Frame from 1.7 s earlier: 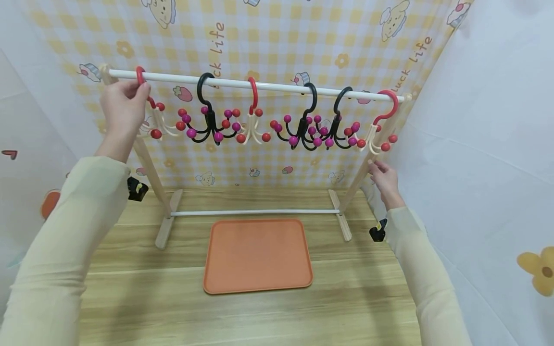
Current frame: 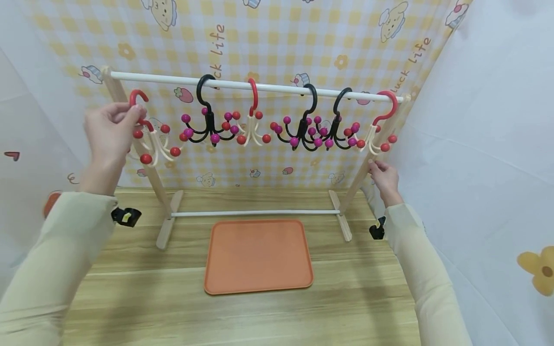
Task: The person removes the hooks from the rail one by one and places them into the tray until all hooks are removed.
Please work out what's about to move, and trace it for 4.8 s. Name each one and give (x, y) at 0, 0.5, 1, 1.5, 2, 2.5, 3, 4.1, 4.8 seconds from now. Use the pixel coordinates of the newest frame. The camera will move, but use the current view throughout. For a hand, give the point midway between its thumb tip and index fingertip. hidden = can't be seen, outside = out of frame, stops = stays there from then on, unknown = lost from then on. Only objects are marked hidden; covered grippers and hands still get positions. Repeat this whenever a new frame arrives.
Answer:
cream multi-prong hook with red top: (153, 136) (180, 165) (206, 189) (222, 204) (233, 216) (235, 226) (233, 232) stops
left hand: (136, 105) (165, 139) (193, 168) (213, 191) (227, 206) (230, 219) (228, 226) (215, 207) (192, 137)

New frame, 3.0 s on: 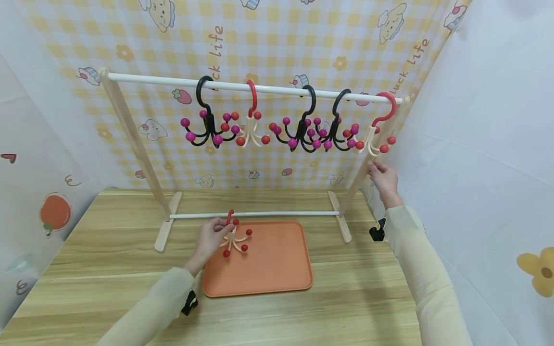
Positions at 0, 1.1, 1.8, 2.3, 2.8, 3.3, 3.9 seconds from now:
left hand: (227, 228) (214, 208) (190, 139) (186, 98) (193, 91) (198, 88) (194, 84)

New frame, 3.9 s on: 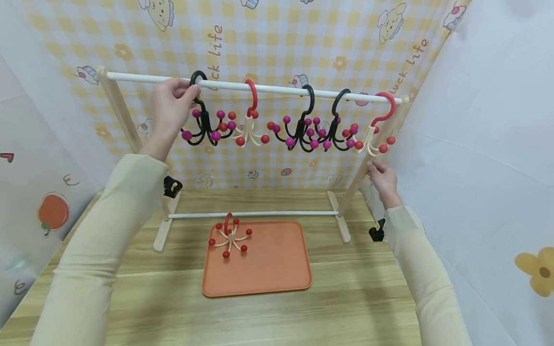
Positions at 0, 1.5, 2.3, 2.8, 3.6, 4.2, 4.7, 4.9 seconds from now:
black multi-prong hook with magenta balls: (204, 118) (204, 161) (237, 190) (255, 203) (265, 230) (257, 235) stops
left hand: (193, 83) (196, 138) (234, 175) (254, 192) (266, 221) (259, 229) (258, 231) (258, 226)

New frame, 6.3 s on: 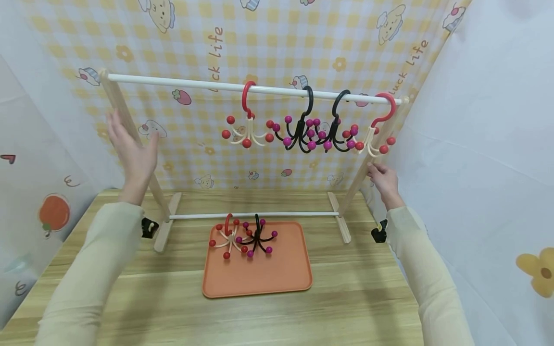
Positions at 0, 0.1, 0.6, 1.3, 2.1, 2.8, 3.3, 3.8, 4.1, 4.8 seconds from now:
left hand: (130, 118) (121, 117) (127, 127) stops
right hand: (369, 162) (369, 163) (369, 162) (368, 169) (316, 176) (297, 126) (279, 110) (255, 104) (245, 102) (246, 100)

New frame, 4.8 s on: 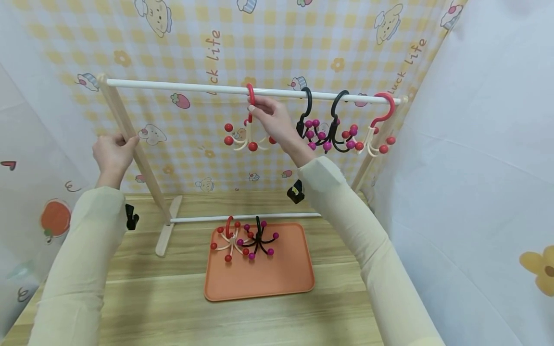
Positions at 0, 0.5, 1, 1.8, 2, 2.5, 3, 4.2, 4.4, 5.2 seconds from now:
cream multi-prong hook with red top: (248, 127) (253, 125) (250, 118) (255, 161) (259, 171) (272, 192) (283, 204) (290, 233) stops
right hand: (245, 102) (250, 103) (251, 96) (258, 143) (261, 155) (273, 178) (283, 191) (289, 224) (289, 227) (289, 231)

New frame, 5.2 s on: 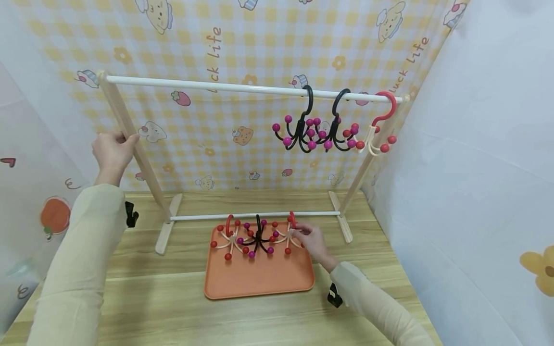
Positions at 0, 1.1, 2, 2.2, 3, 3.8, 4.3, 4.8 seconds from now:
black multi-prong hook with magenta balls: (300, 127) (300, 127) (300, 127) (300, 126) (299, 126) (287, 136) (279, 164) (266, 196)
right hand: (289, 230) (318, 149) (308, 101) (306, 98) (304, 98) (292, 109) (282, 143) (267, 179)

